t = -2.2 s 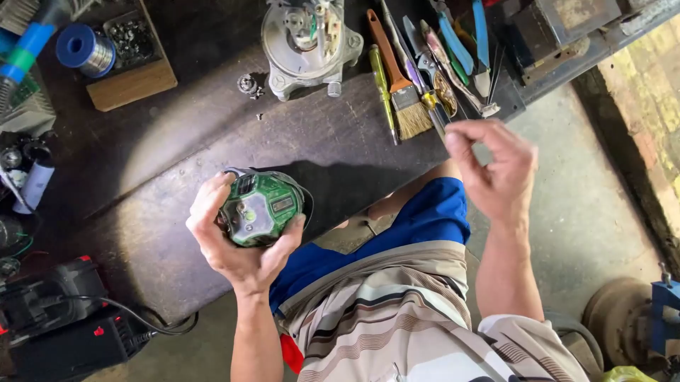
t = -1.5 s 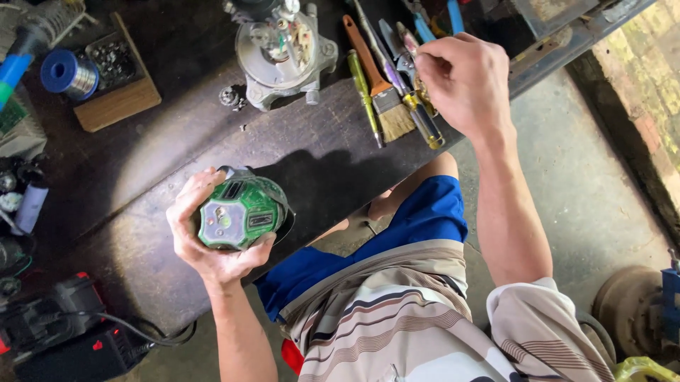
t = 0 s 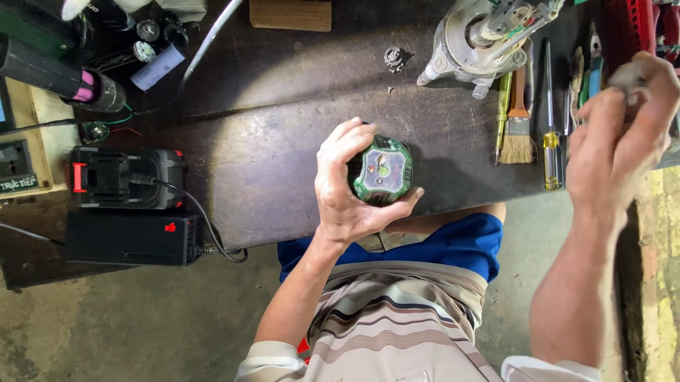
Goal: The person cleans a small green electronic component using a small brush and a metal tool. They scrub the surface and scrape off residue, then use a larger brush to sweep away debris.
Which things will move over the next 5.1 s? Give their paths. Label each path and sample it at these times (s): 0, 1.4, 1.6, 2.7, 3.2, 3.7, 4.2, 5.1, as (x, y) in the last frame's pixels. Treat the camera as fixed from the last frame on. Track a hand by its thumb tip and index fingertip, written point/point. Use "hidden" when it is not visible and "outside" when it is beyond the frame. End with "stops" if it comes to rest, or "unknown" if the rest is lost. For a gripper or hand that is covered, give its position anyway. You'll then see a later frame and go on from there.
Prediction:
folding knife with metal handle: (631, 90) (512, 213) (516, 210) hidden (508, 173) (505, 192) (492, 155) (501, 134)
left hand: (417, 189)/(370, 139) (406, 178)/(360, 152) (407, 177)/(359, 153) (414, 168)/(355, 153) (410, 165)/(355, 152) (416, 175)/(356, 153) (412, 189)/(364, 138) (395, 195)/(377, 132)
right hand: (622, 89)/(626, 63) (418, 143)/(418, 148) (423, 144)/(419, 149) (407, 151)/(407, 150) (405, 151)/(410, 152) (438, 150)/(416, 156) (403, 137)/(402, 140) (401, 121)/(409, 135)

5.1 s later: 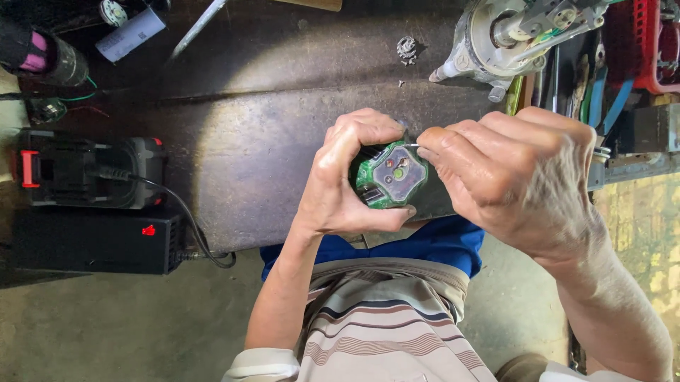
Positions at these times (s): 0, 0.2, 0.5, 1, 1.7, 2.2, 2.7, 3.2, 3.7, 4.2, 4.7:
folding knife with metal handle: (526, 150) (527, 177) (521, 187) (515, 147) (513, 155) (511, 160) (518, 152) (524, 142) (522, 121) (519, 112) (527, 161)
left hand: (409, 208)/(396, 139) (400, 208)/(403, 134) (398, 208)/(401, 136) stops
right hand: (424, 129)/(433, 145) (448, 134)/(440, 156) (452, 144)/(438, 164) (422, 143)/(426, 147) (415, 144)/(422, 149) (442, 136)/(437, 159) (414, 138)/(421, 145) (453, 134)/(439, 151) (415, 135)/(421, 139) (420, 131)/(417, 135) (428, 132)/(442, 161)

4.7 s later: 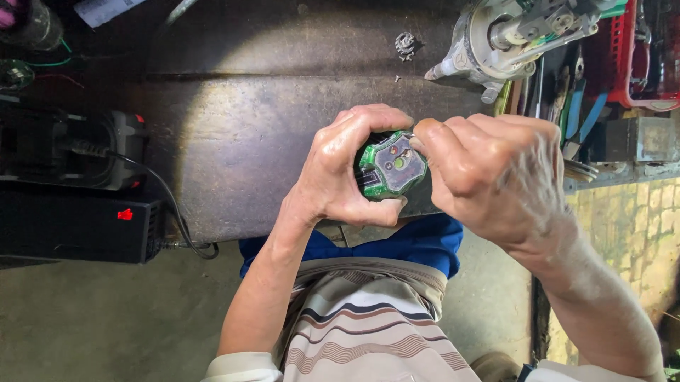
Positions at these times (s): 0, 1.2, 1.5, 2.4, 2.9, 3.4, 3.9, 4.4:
folding knife with metal handle: (526, 158) (524, 156) (526, 156) (539, 146) (521, 121) (521, 116) (528, 113) (507, 105)
right hand: (430, 126)/(443, 155) (440, 128)/(443, 146) (437, 132)/(437, 147) (455, 142)/(455, 154) (422, 134)/(419, 135) (418, 135)/(419, 138) (412, 137)/(443, 141) (413, 137)/(423, 140)

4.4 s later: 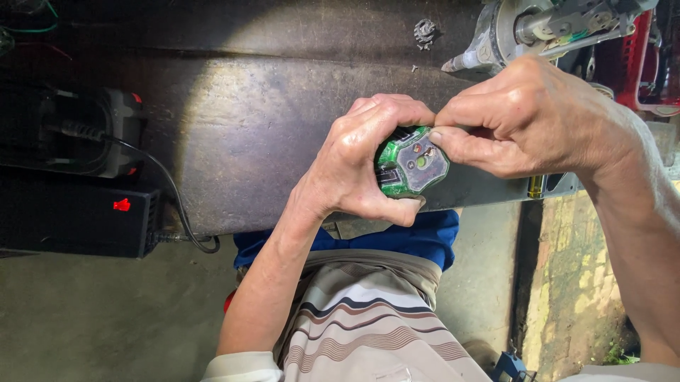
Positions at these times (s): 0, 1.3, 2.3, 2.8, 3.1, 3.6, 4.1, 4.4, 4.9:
folding knife with metal handle: (542, 106) (546, 137) (559, 107) (533, 108) (539, 114) (549, 123) (553, 122) (551, 113) (542, 115)
right hand: (438, 134)/(446, 138) (456, 124)/(465, 128) (438, 133)/(467, 130) (437, 142)/(445, 133) (440, 134)/(442, 126) (447, 130)/(449, 125) (436, 140)/(453, 131) (431, 138)/(448, 131) (434, 141)/(445, 130)

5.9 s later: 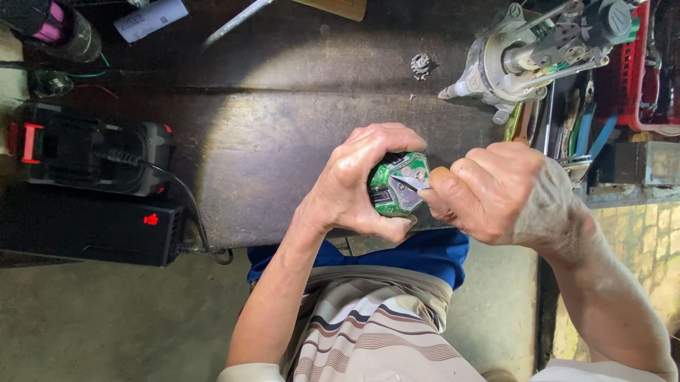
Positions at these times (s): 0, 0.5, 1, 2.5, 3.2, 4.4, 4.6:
green laser level housing: (399, 184) (400, 184) (404, 184) (402, 185) (405, 182) (409, 175) (412, 175)
folding knife with metal handle: (505, 175) (505, 177) hidden hidden hidden hidden (484, 156)
gray cover plate: (408, 186) (409, 186) (414, 185) (411, 189) (413, 185) (418, 179) (420, 177)
left hand: (401, 219)/(418, 150) (402, 219)/(418, 150) (409, 221)/(419, 150) (412, 218)/(415, 149) (411, 215)/(415, 145) (425, 195)/(412, 137) (424, 195)/(410, 138)
right hand: (425, 194)/(448, 182) (427, 199)/(444, 185) (471, 152)/(465, 135) (431, 173)/(438, 173) (439, 169)/(439, 173) (446, 171)/(444, 167) (465, 150)/(462, 140)

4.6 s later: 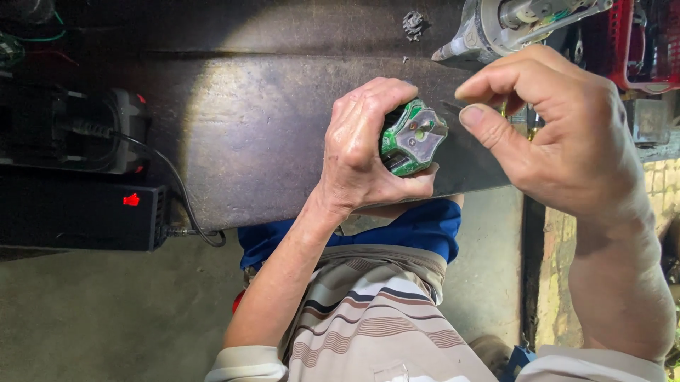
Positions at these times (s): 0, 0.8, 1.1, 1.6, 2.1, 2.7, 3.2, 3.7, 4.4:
green laser level housing: (413, 137) (416, 140) (419, 138) (423, 141) (425, 152) (434, 148) (433, 145) (434, 146) (436, 137)
gray cover plate: (422, 139) (423, 142) (424, 141) (427, 149) (429, 151) (436, 160) (431, 154) (433, 149) (437, 143)
thin dark flat shard: hidden hidden hidden (429, 151) (434, 154) (440, 158) (436, 163) (491, 157) (482, 114)
left hand: (425, 159)/(411, 96) (433, 141)/(410, 98) (440, 146)/(410, 96) (455, 171)/(402, 107) (444, 179)/(427, 110) (463, 171)/(419, 122) (459, 166)/(411, 118) (467, 161)/(414, 116) (428, 170)/(436, 122)
right hand: (469, 106)/(466, 94) (445, 127)/(455, 135) (449, 138)/(457, 148) (449, 155)/(456, 158) (446, 163)/(450, 128) (464, 151)/(458, 150) (463, 162)/(457, 160) (512, 167)/(506, 162) (443, 164)/(479, 112)

